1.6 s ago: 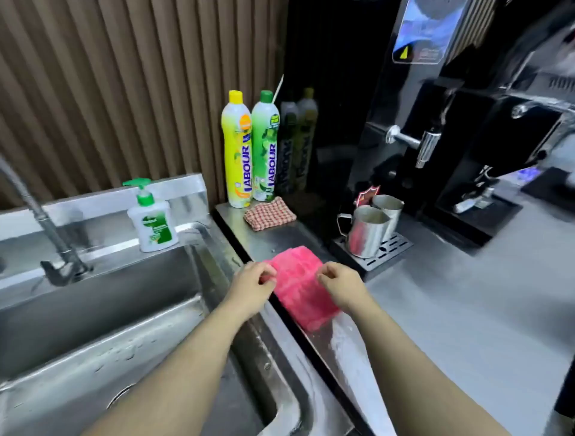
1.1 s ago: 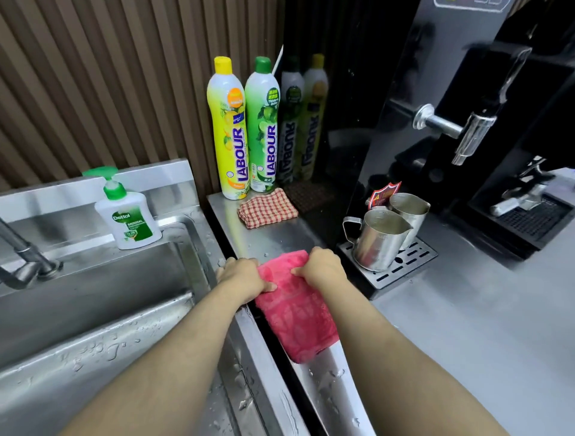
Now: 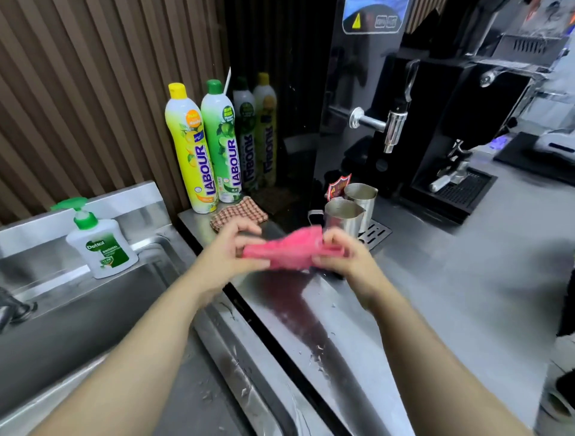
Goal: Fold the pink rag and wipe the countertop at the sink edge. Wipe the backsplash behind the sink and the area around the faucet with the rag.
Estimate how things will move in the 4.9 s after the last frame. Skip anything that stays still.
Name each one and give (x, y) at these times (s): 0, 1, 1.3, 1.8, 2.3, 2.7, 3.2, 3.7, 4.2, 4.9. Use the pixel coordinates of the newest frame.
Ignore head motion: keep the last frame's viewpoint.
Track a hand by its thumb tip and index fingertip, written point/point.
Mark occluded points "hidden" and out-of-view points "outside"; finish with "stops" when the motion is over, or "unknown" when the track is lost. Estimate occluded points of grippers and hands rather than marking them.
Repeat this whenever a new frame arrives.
pink rag: (289, 250) (297, 303) (295, 306) (183, 312) outside outside outside outside outside outside
left hand: (266, 269)/(257, 236) (287, 293)/(285, 267) (286, 287)/(287, 267) (154, 291)/(159, 281) outside outside outside outside outside outside
right hand: (311, 266)/(317, 254) (303, 300)/(301, 275) (295, 297)/(299, 267) (186, 313)/(202, 294) outside outside outside outside outside outside

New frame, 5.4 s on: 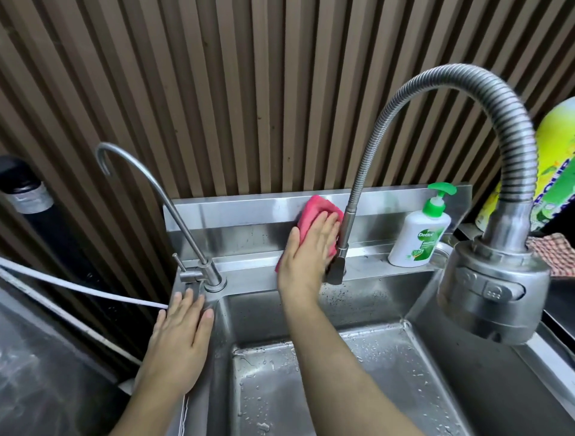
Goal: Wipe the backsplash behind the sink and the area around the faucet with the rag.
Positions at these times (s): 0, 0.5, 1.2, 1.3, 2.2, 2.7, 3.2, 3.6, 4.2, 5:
pink rag: (314, 225) (332, 232) (296, 253) (308, 229) (231, 231) (228, 242) (216, 228) (304, 223) (299, 245) (306, 269)
right hand: (298, 226)/(327, 211) (304, 246)/(344, 235) (299, 243)/(319, 225) (295, 226)/(317, 205) (234, 249)/(212, 227) (235, 262)/(213, 262) (211, 255)/(189, 237) (292, 217)/(323, 204) (286, 258)/(307, 224) (288, 290)/(294, 256)

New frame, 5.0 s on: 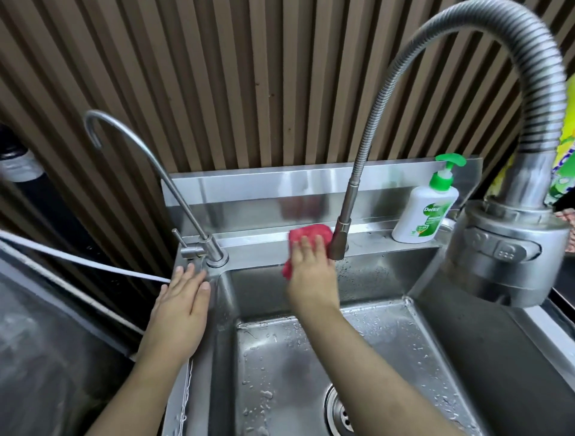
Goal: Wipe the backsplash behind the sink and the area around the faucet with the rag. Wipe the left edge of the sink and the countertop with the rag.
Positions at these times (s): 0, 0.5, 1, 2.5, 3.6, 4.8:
pink rag: (307, 245) (273, 267) (200, 314) (193, 320) outside outside
left hand: (203, 282)/(205, 266) (197, 286)/(198, 266) (180, 432)/(176, 379) outside outside outside
right hand: (289, 265)/(295, 232) (267, 272)/(259, 250) (189, 325)/(167, 303) (187, 336)/(149, 311) outside outside

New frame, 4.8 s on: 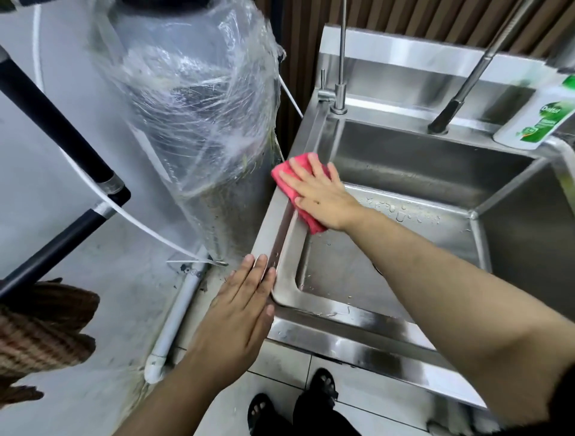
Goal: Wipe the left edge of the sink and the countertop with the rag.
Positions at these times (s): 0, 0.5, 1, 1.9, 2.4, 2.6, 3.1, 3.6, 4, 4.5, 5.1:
pink rag: (304, 187) (298, 199) (335, 211) (273, 289) (282, 317) (437, 368) (440, 366) (447, 371) (528, 390) outside outside
left hand: (272, 304)/(275, 266) (275, 301)/(277, 265) (254, 190)/(269, 172) (285, 218)/(308, 212) (286, 220)/(308, 213) (286, 238)/(312, 222) (267, 316)/(290, 294) (325, 349)/(338, 316) (468, 417)/(463, 361) outside/(504, 371) outside
right hand: (299, 197)/(280, 168) (290, 211)/(273, 184) (330, 183)/(328, 155) (244, 283)/(270, 251) (250, 320)/(274, 292) (414, 358)/(431, 334) (419, 357)/(430, 332) (422, 362)/(429, 334) (487, 377)/(492, 348) outside outside

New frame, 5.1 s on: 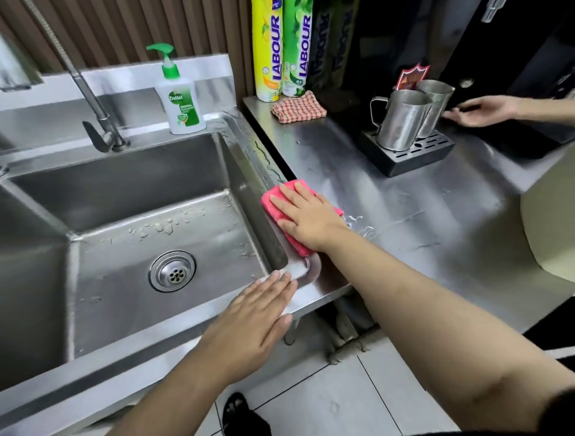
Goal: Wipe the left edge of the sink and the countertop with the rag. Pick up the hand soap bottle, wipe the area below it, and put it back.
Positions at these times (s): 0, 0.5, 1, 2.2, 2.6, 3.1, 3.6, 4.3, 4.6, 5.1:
pink rag: (296, 212) (315, 240) (264, 162) (243, 130) (241, 127) (239, 125) (237, 120) (190, 126) (152, 133) (153, 139)
white Dettol hand soap bottle with green pump: (179, 102) (179, 102) (179, 102) (179, 102) (179, 102) (179, 102) (179, 101) (112, 146) (88, 160) (104, 161)
left hand: (291, 315)/(297, 275) (292, 313)/(297, 284) (289, 242)/(305, 215) (275, 193)/(289, 178) (256, 165)/(269, 150) (259, 166)/(272, 152) (183, 84)/(153, 76) (119, 136)/(96, 124) (93, 143)/(70, 138) (106, 151)/(90, 132)
right hand: (279, 218)/(271, 194) (298, 247)/(280, 225) (250, 166)/(238, 152) (228, 132)/(221, 122) (225, 128)/(219, 117) (225, 126)/(217, 114) (220, 122)/(218, 105) (168, 135)/(170, 114) (137, 163)/(125, 121) (166, 160)/(134, 149)

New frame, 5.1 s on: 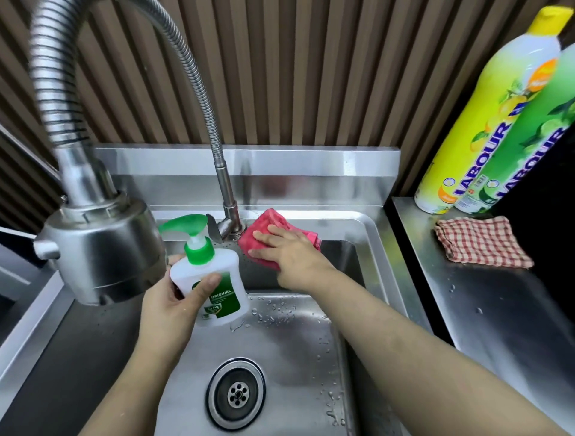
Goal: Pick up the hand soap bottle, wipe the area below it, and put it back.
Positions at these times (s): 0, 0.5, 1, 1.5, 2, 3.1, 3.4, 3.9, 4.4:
pink rag: (274, 236) (395, 170) (325, 173) (227, 168) (263, 231) (364, 228) (387, 278) (386, 256) (388, 257)
white Dettol hand soap bottle with green pump: (210, 282) (241, 270) (221, 285) (211, 282) (220, 286) (256, 266) (316, 208) (314, 197) (313, 197)
left hand: (217, 276)/(208, 258) (253, 265)/(232, 253) (227, 278)/(214, 265) (216, 278)/(202, 261) (224, 282)/(211, 265) (262, 260)/(248, 245) (329, 198)/(311, 186) (322, 193)/(308, 179) (303, 196)/(287, 185)
right hand: (280, 267)/(248, 243) (373, 176)/(391, 147) (328, 196)/(304, 174) (247, 196)/(214, 174) (259, 248)/(246, 209) (339, 230)/(354, 210) (362, 288)/(376, 259) (355, 263)/(373, 227) (357, 257)/(370, 230)

